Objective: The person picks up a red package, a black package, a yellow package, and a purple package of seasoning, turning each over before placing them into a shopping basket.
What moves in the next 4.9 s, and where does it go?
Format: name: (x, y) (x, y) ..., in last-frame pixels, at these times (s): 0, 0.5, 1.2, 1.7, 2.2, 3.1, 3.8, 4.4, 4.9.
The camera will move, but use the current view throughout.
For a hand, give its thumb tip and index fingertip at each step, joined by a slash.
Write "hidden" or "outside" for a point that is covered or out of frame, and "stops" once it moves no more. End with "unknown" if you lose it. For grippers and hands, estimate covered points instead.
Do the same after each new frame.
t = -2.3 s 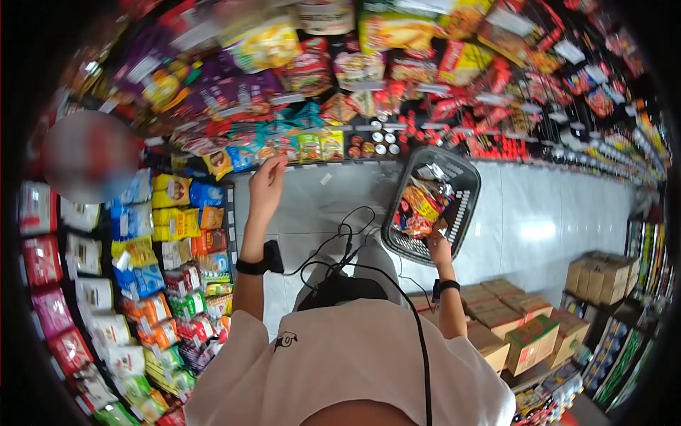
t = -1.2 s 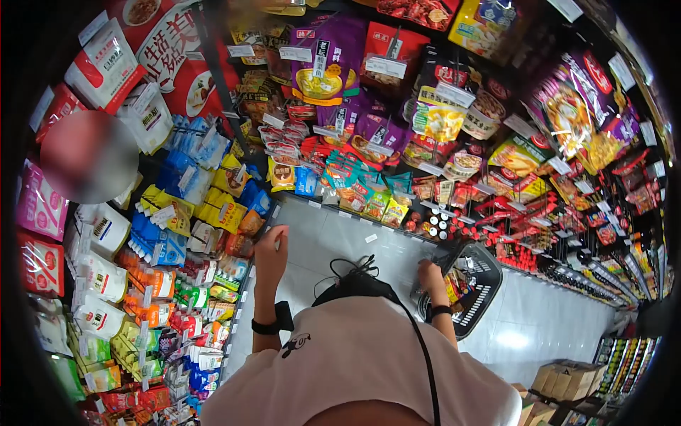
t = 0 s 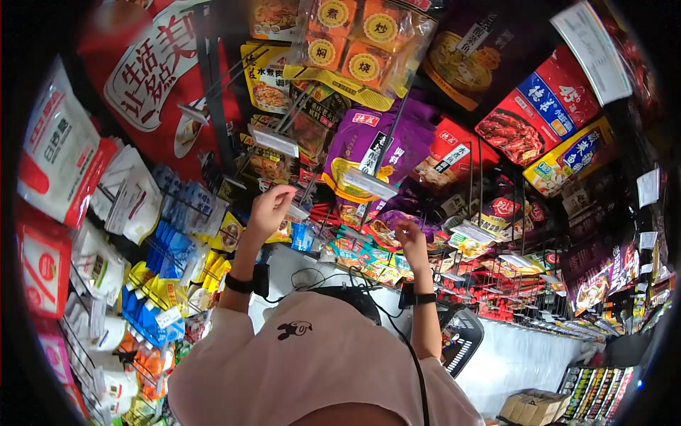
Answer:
purple seasoning pouch with orange bottom: (367, 155) (367, 160) (364, 157) (363, 158) (363, 163) (363, 179) (354, 209) (346, 219) (345, 221)
left hand: (290, 197)/(293, 191) (331, 182)/(323, 153) (341, 183)/(340, 166) (341, 183)/(343, 170) (336, 193)/(337, 178) (320, 222)/(327, 201) (312, 250)/(319, 229) (305, 267)/(309, 235) (302, 264)/(307, 237)
right hand: (398, 230)/(397, 223) (385, 208)/(395, 187) (375, 189)/(381, 176) (373, 195)/(376, 185) (367, 205)/(370, 198) (357, 230)/(363, 234) (352, 258)/(363, 251) (341, 272)/(352, 287) (340, 277)/(352, 273)

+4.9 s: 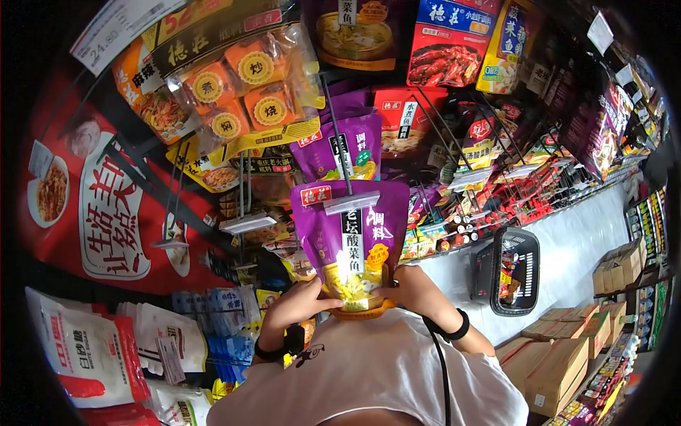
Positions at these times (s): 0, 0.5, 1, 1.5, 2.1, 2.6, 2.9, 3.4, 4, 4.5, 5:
purple seasoning pouch with orange bottom: (352, 244) (350, 241) (375, 252) (454, 267) (538, 320) (551, 331) (574, 319) (588, 290) (576, 259) (582, 253) (580, 255)
left hand: (342, 303)/(331, 277) (344, 298)/(340, 269) (373, 310)/(368, 280) (448, 321)/(442, 296) (524, 347)/(523, 327) (542, 343)/(542, 326) (570, 322)/(571, 308) (584, 297)/(577, 289) (576, 273)/(573, 265) (584, 273)/(579, 266) (588, 271)/(584, 266)
right hand: (381, 291)/(388, 281) (376, 285)/(393, 280) (404, 297)/(416, 291) (479, 311)/(488, 307) (531, 350)/(531, 350) (541, 354)/(539, 357) (564, 338)/(563, 342) (588, 310)/(588, 314) (580, 286)/(581, 285) (594, 276)/(592, 279) (587, 273)/(585, 275)

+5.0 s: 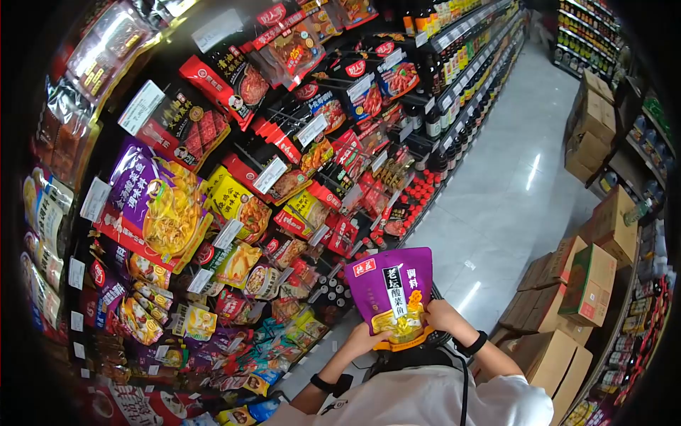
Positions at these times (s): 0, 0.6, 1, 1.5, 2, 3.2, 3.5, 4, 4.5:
purple seasoning pouch with orange bottom: (394, 295) (401, 310) (411, 347) (414, 337) (413, 335) (413, 335) (413, 335) (413, 335) hidden
left hand: (390, 333)/(387, 323) (384, 324)/(385, 326) (396, 352)/(395, 356) (399, 333)/(397, 338) (395, 347)/(394, 346) (274, 372)/(272, 368) (229, 403)/(226, 400) (220, 404)/(217, 401) (193, 392)/(189, 389)
right hand: (422, 315)/(427, 314) (414, 322)/(419, 326) (426, 346)/(431, 350) (432, 332)/(433, 334) (436, 329)/(435, 328) (442, 342)/(443, 341) (389, 366)/(391, 364) (318, 357)/(319, 354) (252, 333)/(254, 331)

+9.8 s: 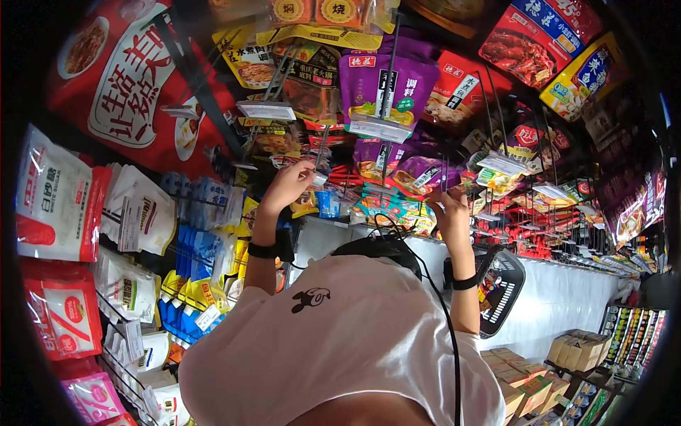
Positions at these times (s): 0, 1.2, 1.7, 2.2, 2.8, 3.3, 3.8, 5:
purple seasoning pouch with green bottom: (386, 96) (386, 96) (386, 96) (386, 96) (385, 95) (384, 96) (383, 101) (370, 161)
left hand: (314, 177)/(313, 167) (343, 159)/(344, 149) (306, 85)/(314, 72) (333, 174)/(340, 170) (349, 124)/(344, 109) (362, 137)/(361, 126) (360, 141)/(356, 134) (341, 204)/(333, 200)
right hand: (434, 203)/(436, 197) (402, 178)/(407, 181) (399, 133)/(409, 129) (437, 106)/(439, 103) (407, 122)/(415, 118) (398, 138)/(399, 128) (398, 142)/(400, 135) (380, 218)/(384, 203)

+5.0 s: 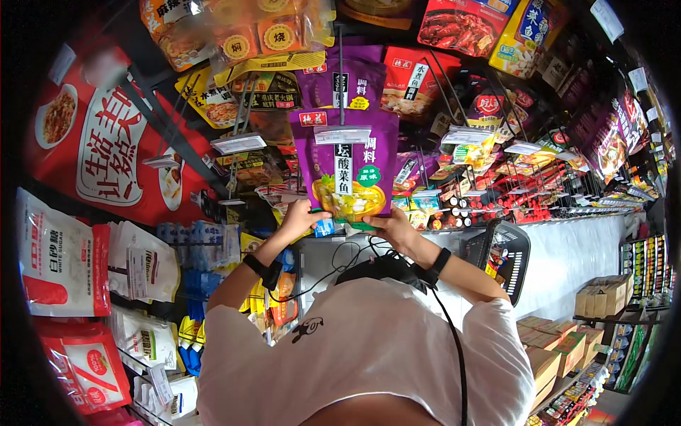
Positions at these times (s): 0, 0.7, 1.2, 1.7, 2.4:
purple seasoning pouch with green bottom: (345, 168) (358, 200) (432, 282) (513, 288) (522, 284)
left hand: (328, 215)/(320, 214) (343, 260)/(344, 254) (405, 322)/(402, 312) (475, 311)/(466, 302) (519, 277)/(512, 274)
right hand: (366, 219)/(367, 204) (394, 268)/(395, 241) (445, 327)/(447, 316) (491, 322)/(491, 323) (512, 300)/(509, 303)

